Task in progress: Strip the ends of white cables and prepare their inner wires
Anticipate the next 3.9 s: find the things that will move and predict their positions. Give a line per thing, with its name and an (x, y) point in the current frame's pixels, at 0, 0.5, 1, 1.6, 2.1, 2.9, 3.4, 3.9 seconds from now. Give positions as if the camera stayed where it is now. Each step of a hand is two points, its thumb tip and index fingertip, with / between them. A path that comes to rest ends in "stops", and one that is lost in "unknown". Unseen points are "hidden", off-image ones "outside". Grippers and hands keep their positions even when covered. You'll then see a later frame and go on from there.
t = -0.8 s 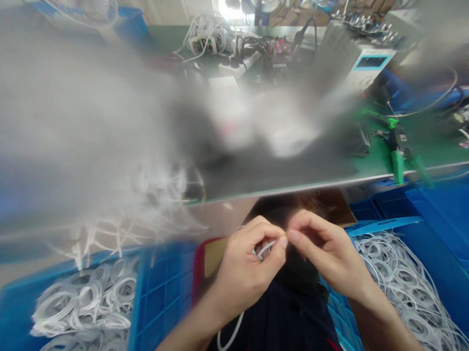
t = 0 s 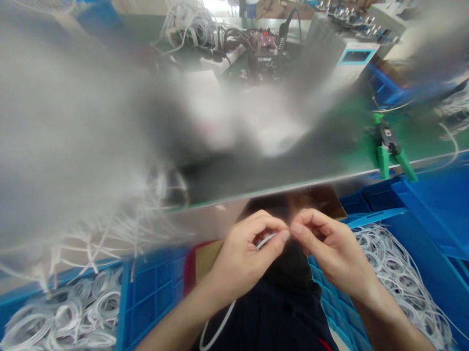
coiled white cable: (226, 320) (240, 314) (213, 293) (269, 226) (211, 217) (208, 223) (207, 225) (213, 219)
left hand: (285, 233)/(287, 239) (291, 231)/(292, 239) (290, 222)/(294, 231) (299, 154)/(311, 162) (296, 199)/(301, 200) (289, 214)/(292, 227) (291, 218)/(293, 230) (296, 227)/(298, 239)
right hand: (289, 224)/(294, 237) (294, 223)/(299, 235) (293, 224)/(294, 230) (317, 160)/(321, 168) (301, 190)/(303, 201) (296, 213)/(298, 222) (296, 221)/(299, 228) (301, 227)/(303, 235)

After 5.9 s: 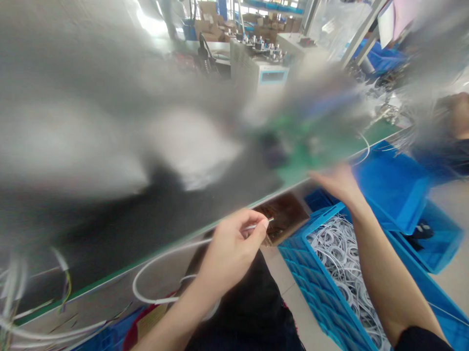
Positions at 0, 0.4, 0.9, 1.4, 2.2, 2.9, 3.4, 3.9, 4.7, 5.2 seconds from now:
coiled white cable: (158, 257) (161, 255) (172, 255) (176, 253) (175, 252) (129, 306) (156, 338) outside outside (124, 343)
green-handled crimping pliers: (322, 156) (350, 173) (297, 225) (289, 224) (289, 225) (322, 179) (314, 164) (293, 177) stops
left hand: (268, 221)/(269, 230) (270, 220)/(271, 229) (280, 230)/(283, 239) (281, 232)/(285, 239) (281, 232)/(286, 238) (247, 243)/(248, 252) (173, 271)/(183, 277) (146, 294)/(158, 299) (152, 298)/(162, 301) (160, 302)/(169, 313)
right hand: (310, 171)/(324, 163) (354, 183)/(331, 179) (293, 263)/(284, 249) (284, 262)/(287, 258) (288, 261)/(288, 256) (311, 191)/(328, 181) (305, 170)/(329, 165) (213, 168)/(221, 170) (218, 169)/(220, 168) (170, 289)/(177, 288)

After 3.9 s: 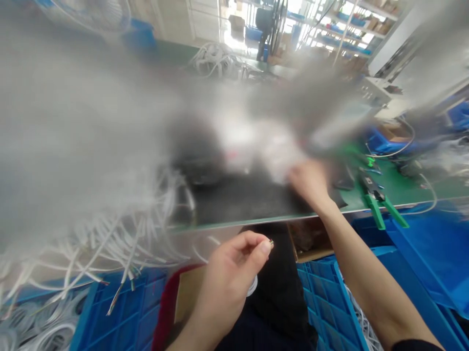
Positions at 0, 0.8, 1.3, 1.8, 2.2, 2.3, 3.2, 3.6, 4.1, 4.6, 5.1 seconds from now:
coiled white cable: (253, 285) (254, 286) (248, 267) (249, 269) (247, 267) (247, 268) (250, 267) (251, 268) (249, 284) (209, 271) (212, 273)
small clear cable plug: hidden hidden hidden (279, 252) (278, 255) (278, 255) (281, 255) (279, 256) (279, 265) (280, 275) (282, 277)
left hand: (270, 240)/(271, 249) (268, 246)/(269, 252) (273, 251)/(275, 262) (275, 256)/(277, 267) (273, 256)/(274, 269) (273, 255)/(274, 268) (274, 258)/(276, 271) (274, 256)/(276, 270) (276, 270)/(280, 279) (272, 279)/(278, 282) (273, 285)/(281, 283)
right hand: (288, 170)/(290, 173) (295, 172)/(294, 172) (289, 244)/(286, 247) (282, 249)/(279, 250) (283, 254)/(277, 248) (283, 255)/(278, 248) (285, 261)/(284, 251) (282, 264)/(285, 255) (284, 276)/(283, 271) (288, 286)/(285, 287) (288, 287)/(287, 289)

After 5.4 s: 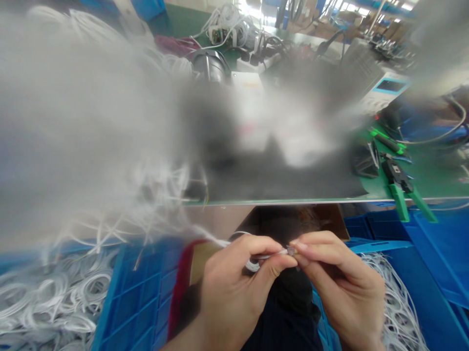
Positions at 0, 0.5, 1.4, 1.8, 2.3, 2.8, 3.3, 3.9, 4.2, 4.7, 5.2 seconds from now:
coiled white cable: (253, 264) (244, 260) (223, 257) (223, 253) (220, 248) (227, 245) (231, 245) (230, 243) (229, 243) (229, 244) (233, 250)
small clear cable plug: (292, 251) (242, 193) (217, 186) (222, 194) (220, 193) (225, 171) (221, 165) (221, 164) (221, 162) hidden hidden
left hand: (287, 256)/(282, 256) (248, 204)/(228, 203) (208, 178)/(218, 174) (219, 188)/(225, 187) (219, 189)/(224, 190) (212, 200)/(225, 196) (214, 219)/(222, 220) (214, 216)/(222, 219) (211, 217)/(220, 220) (210, 217)/(217, 218) (217, 224)/(218, 221)
right hand: (298, 258)/(297, 254) (242, 228)/(237, 213) (230, 214)/(230, 233) (225, 214)/(224, 230) (222, 210)/(219, 218) (225, 183)/(227, 194) (221, 172)/(221, 182) (221, 171)/(220, 181) (220, 167)/(221, 178) stops

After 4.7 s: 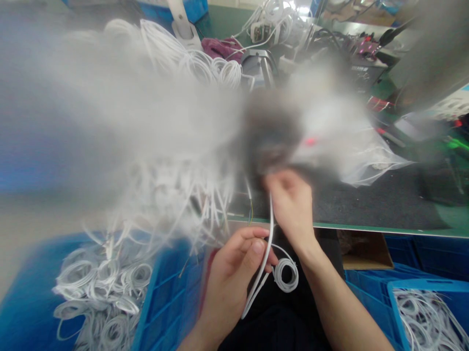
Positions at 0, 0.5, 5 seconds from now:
coiled white cable: (284, 275) (288, 282) outside
left hand: (263, 239)/(265, 237) (270, 248)/(267, 242) unknown
right hand: (269, 177)/(267, 187) (268, 178)/(267, 189) (264, 325)/outside

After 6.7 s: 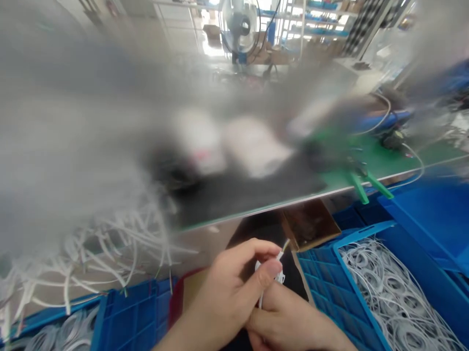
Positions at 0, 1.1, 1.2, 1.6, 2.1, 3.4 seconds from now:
coiled white cable: (270, 275) (262, 280) (262, 280) (261, 281) (262, 280) (260, 275)
left hand: (274, 258)/(279, 256) (260, 252)/(256, 261) (261, 255)/(257, 263) (261, 256)/(258, 263) (261, 256)/(257, 262) (254, 256)/(252, 261)
right hand: (229, 313)/(236, 336) (261, 242)/(261, 241) (261, 242)/(261, 244) (262, 243)/(264, 250) (261, 241)/(266, 251) (268, 246)/(268, 248)

